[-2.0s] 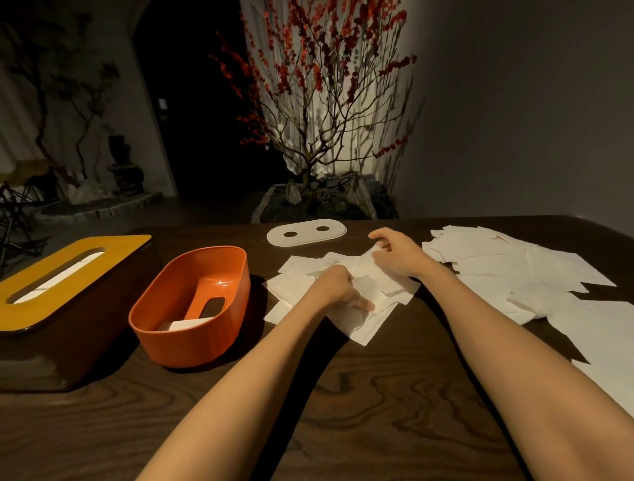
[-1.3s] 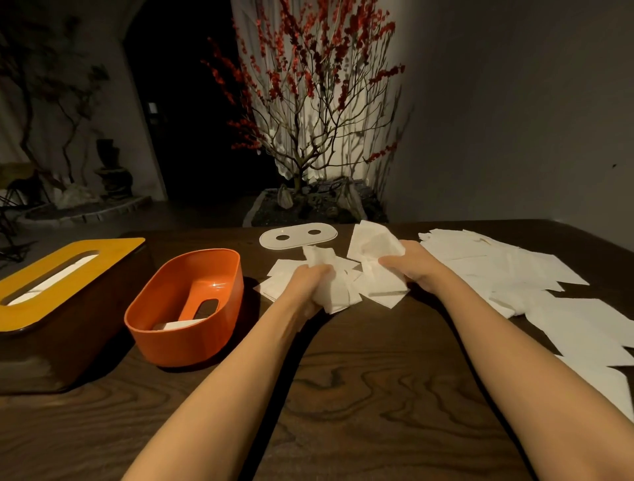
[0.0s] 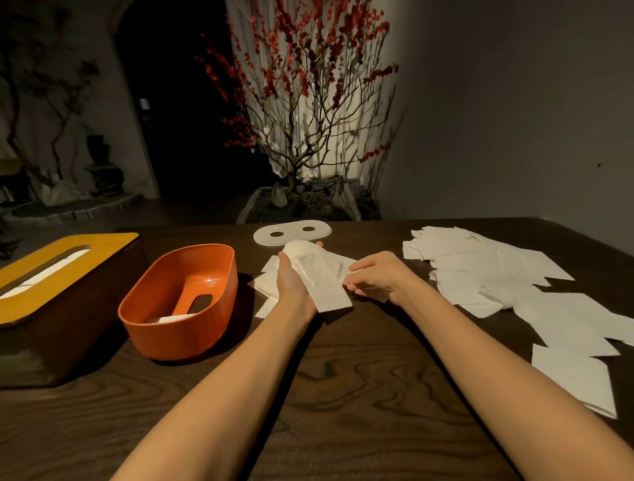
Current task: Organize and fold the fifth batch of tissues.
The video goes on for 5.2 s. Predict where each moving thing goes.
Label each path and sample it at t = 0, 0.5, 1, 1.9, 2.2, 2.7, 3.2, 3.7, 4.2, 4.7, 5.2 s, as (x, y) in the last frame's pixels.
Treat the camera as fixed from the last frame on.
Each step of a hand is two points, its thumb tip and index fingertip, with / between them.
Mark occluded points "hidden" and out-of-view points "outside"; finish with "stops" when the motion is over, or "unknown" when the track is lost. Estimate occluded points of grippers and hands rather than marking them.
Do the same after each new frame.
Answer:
stack of white tissues: (319, 275) (324, 277) (339, 274) (299, 272) (313, 273) (299, 275) (312, 278) (311, 280) (332, 272) (338, 275) (322, 270)
loose bunch of white tissues: (268, 284) (268, 284) (268, 284) (268, 284) (268, 284) (345, 292) (349, 294) (355, 252) hidden hidden hidden
left hand: (285, 246)/(317, 243) (299, 246)/(332, 242) (307, 243)/(346, 250) (290, 250)/(309, 259) (309, 253)/(328, 258) (293, 253)/(311, 258) (306, 257)/(322, 261) (300, 251)/(318, 259) (318, 245)/(342, 243) (327, 250)/(338, 251) (294, 249)/(321, 253)
right hand: (346, 282)/(343, 274) (329, 278)/(332, 267) (340, 251)/(341, 244) (353, 270)/(348, 261) (364, 267)/(356, 270) (362, 262)/(374, 269) (342, 288)/(354, 279) (353, 246)/(352, 242) (338, 263)/(331, 252) (347, 249)/(338, 257) (348, 267)/(345, 262)

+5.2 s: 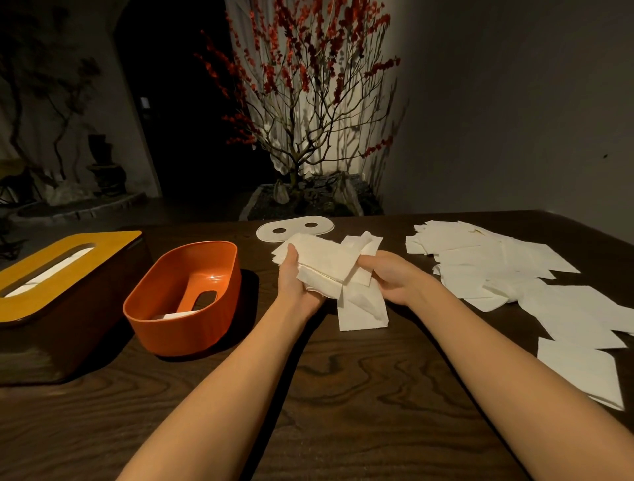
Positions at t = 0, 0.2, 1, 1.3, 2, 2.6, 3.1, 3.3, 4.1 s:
stack of white tissues: (325, 265) (315, 261) (326, 273) (328, 274) (323, 270) (336, 279) (342, 281) (351, 282) (343, 277)
left hand: (297, 245)/(324, 248) (285, 245)/(309, 245) (293, 236)/(333, 245) (311, 236)/(339, 251) (308, 249)/(325, 255) (329, 247)/(342, 258) (340, 256)/(350, 256) (346, 243)/(366, 252) (314, 237)/(349, 254)
right hand: (351, 262)/(348, 257) (354, 265)/(355, 260) (334, 276)/(335, 276) (333, 274)/(334, 273) (361, 247)/(362, 258) (341, 250)/(339, 260) (364, 214)/(356, 225) (357, 223)/(351, 232) (341, 250)/(347, 263)

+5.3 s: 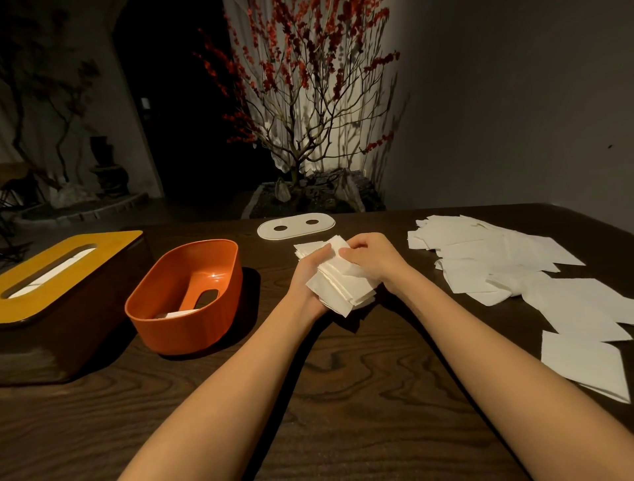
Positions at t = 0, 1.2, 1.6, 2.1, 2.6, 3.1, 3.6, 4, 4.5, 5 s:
stack of white tissues: (343, 276) (312, 265) (320, 267) (338, 282) (309, 278) (331, 279) (382, 279) (425, 281) (427, 286) (416, 284)
single folded white tissue: (309, 249) (309, 249) (317, 253) (325, 257) (331, 260) (378, 262) (410, 263) (477, 250) hidden hidden
left hand: (337, 246)/(348, 255) (295, 247)/(317, 253) (302, 234)/(324, 240) (336, 241)/(350, 245) (307, 250)/(314, 251) (330, 252)/(335, 252) (383, 252)/(385, 252) (427, 253)/(432, 252) (429, 256)/(435, 254) (417, 255)/(421, 252)
right hand: (342, 248)/(340, 249) (314, 270)/(316, 271) (332, 243)/(330, 248) (330, 252)/(331, 239) (344, 265)/(337, 250) (389, 256)/(396, 253) (426, 259)/(421, 253) (489, 242)/(480, 237) (495, 288)/(486, 264) (494, 266)/(482, 265)

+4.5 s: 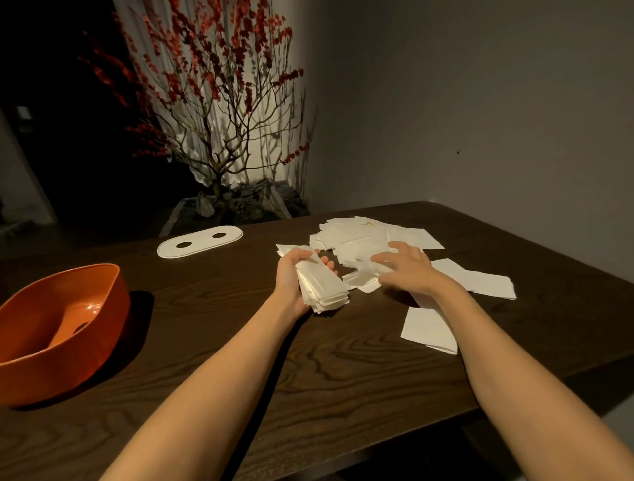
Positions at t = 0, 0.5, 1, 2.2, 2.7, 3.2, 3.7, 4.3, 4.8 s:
stack of white tissues: (320, 283) (310, 282) (302, 280) (280, 271) (313, 277) (321, 272) (320, 274) (322, 277) (313, 268)
large handful of white tissues: (369, 265) (357, 260) (335, 244) (341, 256) (335, 241) (335, 262) (337, 252) (335, 242) hidden
left hand: (318, 255)/(325, 252) (307, 255)/(313, 252) (296, 254)/(303, 250) (265, 246)/(275, 242) (304, 247)/(316, 252) (298, 245)/(312, 252) (304, 240)/(325, 254) (325, 274)/(332, 262) (288, 230)/(323, 245)
right hand: (377, 276)/(370, 256) (373, 257)/(366, 257) (332, 236)/(331, 231) (355, 235)/(360, 239) (345, 233)/(341, 246) (330, 257)/(341, 256) (339, 239)/(355, 240) (345, 237)/(359, 236) (322, 249)/(329, 245)

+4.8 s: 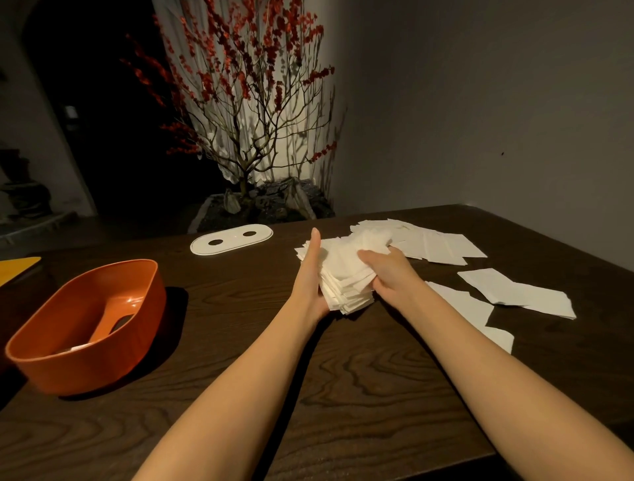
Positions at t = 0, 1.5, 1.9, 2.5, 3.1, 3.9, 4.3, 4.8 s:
stack of white tissues: (347, 273) (339, 277) (340, 278) (337, 279) (350, 288) (353, 292) (351, 283) (342, 275)
left hand: (324, 232)/(360, 250) (327, 254)/(337, 260) (327, 255)/(335, 257) (326, 255)/(337, 259) (341, 252)/(355, 263) (343, 275)/(354, 271) (340, 251)/(354, 260) (329, 250)/(339, 258)
right hand: (357, 254)/(363, 249) (364, 256)/(360, 240) (371, 248)/(364, 247) (403, 222)/(397, 216) (346, 261)/(347, 260) (345, 271)/(347, 269) (356, 257)/(358, 263) (344, 254)/(351, 260)

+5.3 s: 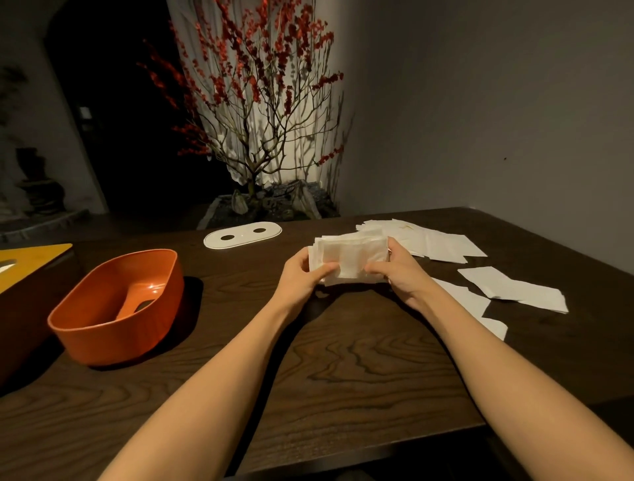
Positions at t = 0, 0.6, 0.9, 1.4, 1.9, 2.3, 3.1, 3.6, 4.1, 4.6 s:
stack of white tissues: (349, 258) (350, 276) (358, 278) (350, 277) (352, 279) (347, 278) (345, 275) (342, 270) stops
left hand: (337, 263)/(330, 249) (355, 285)/(321, 239) (359, 278)/(356, 236) (348, 278)/(309, 236) (350, 287)/(319, 244) (345, 279)/(311, 245) (333, 288)/(308, 248) (333, 276)/(314, 258) (328, 271)/(320, 258) (325, 269)/(311, 260)
right hand: (360, 268)/(363, 241) (369, 245)/(361, 245) (367, 246)/(358, 247) (375, 246)/(358, 249) (377, 249)/(364, 247) (367, 233)/(348, 241) (352, 286)/(354, 255) (346, 287)/(347, 256) stops

